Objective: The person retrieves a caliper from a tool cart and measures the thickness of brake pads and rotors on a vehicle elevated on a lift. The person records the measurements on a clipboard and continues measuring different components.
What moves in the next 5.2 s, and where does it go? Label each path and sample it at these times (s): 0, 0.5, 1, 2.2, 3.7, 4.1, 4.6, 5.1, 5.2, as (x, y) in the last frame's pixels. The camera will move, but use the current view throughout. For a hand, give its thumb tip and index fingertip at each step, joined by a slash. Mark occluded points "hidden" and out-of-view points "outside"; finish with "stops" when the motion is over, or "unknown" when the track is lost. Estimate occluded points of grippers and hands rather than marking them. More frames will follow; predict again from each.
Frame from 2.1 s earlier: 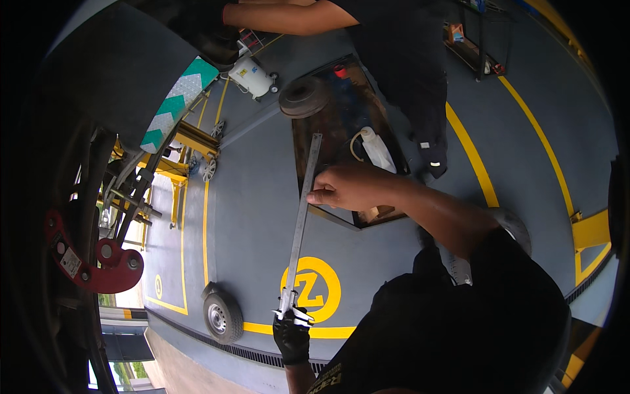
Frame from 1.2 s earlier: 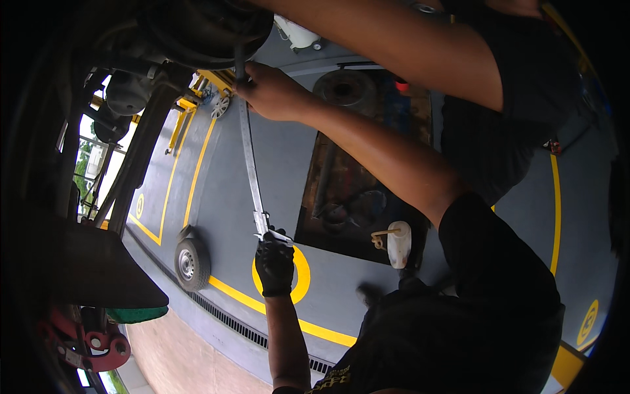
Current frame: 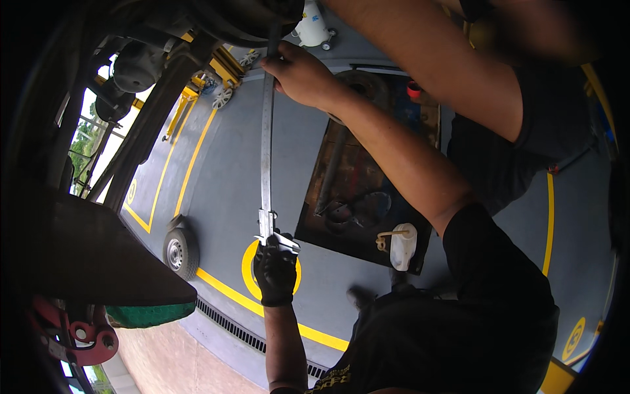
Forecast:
steel vernier caliper: (266, 148) (266, 148) (257, 159) (255, 305) (266, 337) (276, 314) (294, 273) (321, 247) (328, 244)
left hand: (268, 243)/(276, 236) (265, 245)/(275, 235) (259, 259)/(269, 245) (260, 366)/(259, 356) (267, 385)/(256, 372) (267, 379)/(264, 375) (285, 342)/(290, 334) (316, 325)/(315, 315) (318, 325)/(321, 313)
right hand: (260, 65)/(265, 66) (261, 63)/(267, 66) (255, 75)/(259, 74) (255, 233)/(256, 230) (281, 241)/(273, 244) (292, 243)/(291, 244) (302, 244)/(306, 242) (331, 202)/(326, 201) (332, 200)/(327, 201)

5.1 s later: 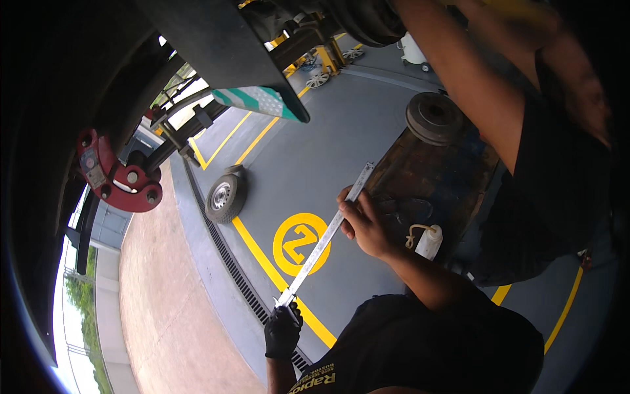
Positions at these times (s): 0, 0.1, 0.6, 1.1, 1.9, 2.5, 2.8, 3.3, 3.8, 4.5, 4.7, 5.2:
steel vernier caliper: (323, 242) (330, 243) (272, 278) (170, 283) (96, 236) (97, 242) (94, 245) (110, 248) (138, 280) (136, 270) (139, 258) (144, 241)
left hand: (286, 310)/(291, 300) (287, 311)/(297, 301) (259, 332)/(269, 319) (183, 335)/(185, 328) (102, 279)/(97, 270) (107, 289)/(100, 279) (104, 293)/(98, 284) (121, 305)/(122, 298) (151, 331)/(154, 329) (134, 299)/(136, 295) (136, 283)/(138, 278) (143, 262)/(144, 257)
right hand: (346, 204)/(343, 201) (347, 203)/(344, 201) (266, 249)/(266, 247) (158, 247)/(161, 250) (101, 187)/(99, 193) (101, 193)/(99, 198) (100, 193)/(98, 198) (107, 205)/(108, 213) (133, 249)/(134, 253) (140, 231)/(140, 235) (144, 219)/(143, 222) (143, 207)/(142, 207)

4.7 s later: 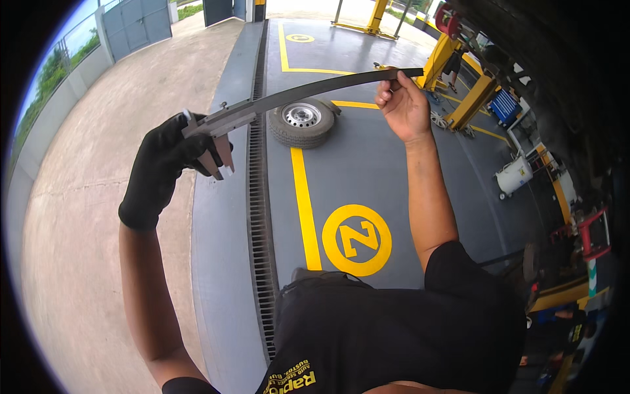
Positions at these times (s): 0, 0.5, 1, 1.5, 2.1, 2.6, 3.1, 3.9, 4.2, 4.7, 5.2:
steel vernier caliper: (290, 96) (291, 75) (305, 89) (290, 89) (335, 54) (471, 90) (476, 92) (459, 89) (453, 91) (367, 124) (355, 119)
left hand: (206, 138)/(212, 127) (224, 101)/(228, 93) (230, 97)/(240, 79) (231, 80)/(244, 71) (279, 30)/(288, 28) (412, 49)/(418, 48) (415, 49)/(426, 51) (400, 61)/(411, 61) (392, 63)/(402, 66) (328, 101)/(336, 100) (314, 101)/(322, 100)
right hand: (404, 73)/(388, 71) (398, 55)/(382, 47) (420, 107)/(412, 94) (388, 121)/(382, 105) (386, 95)/(384, 83) (524, 163)/(522, 156) (527, 163)/(525, 157) (521, 162)/(518, 157) (516, 159)/(513, 153) (436, 163)/(435, 153) (424, 147)/(421, 138)

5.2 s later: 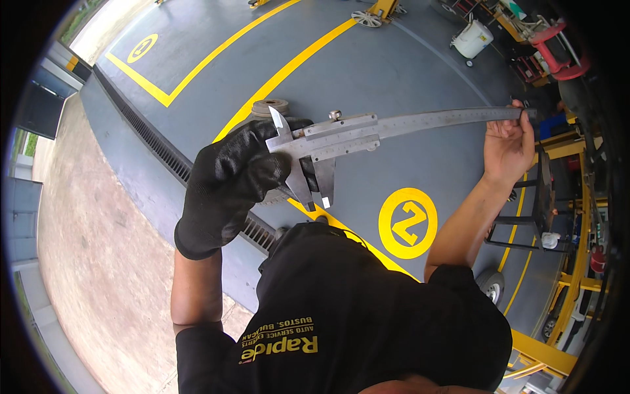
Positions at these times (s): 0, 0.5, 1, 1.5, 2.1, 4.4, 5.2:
steel vernier caliper: (404, 124) (399, 112) (280, 102) (185, 114) (189, 33) outside hidden
left hand: (274, 157)/(282, 127) (270, 144)/(278, 118) (175, 155)/(209, 136) (140, 148)/(154, 143) (150, 52)/(154, 54) outside outside
right hand: (528, 118)/(515, 100) (526, 106)/(512, 88) (392, 65)/(377, 61) (236, 72)/(229, 75) (209, 16)/(205, 19) unknown

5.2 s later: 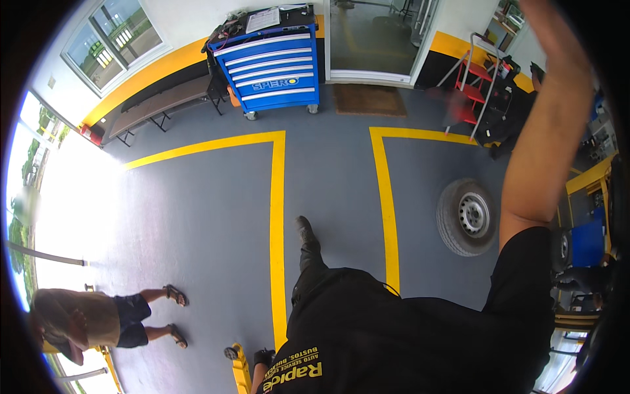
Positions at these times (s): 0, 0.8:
left hand: (273, 351)/(269, 350) (218, 148)/(216, 150)

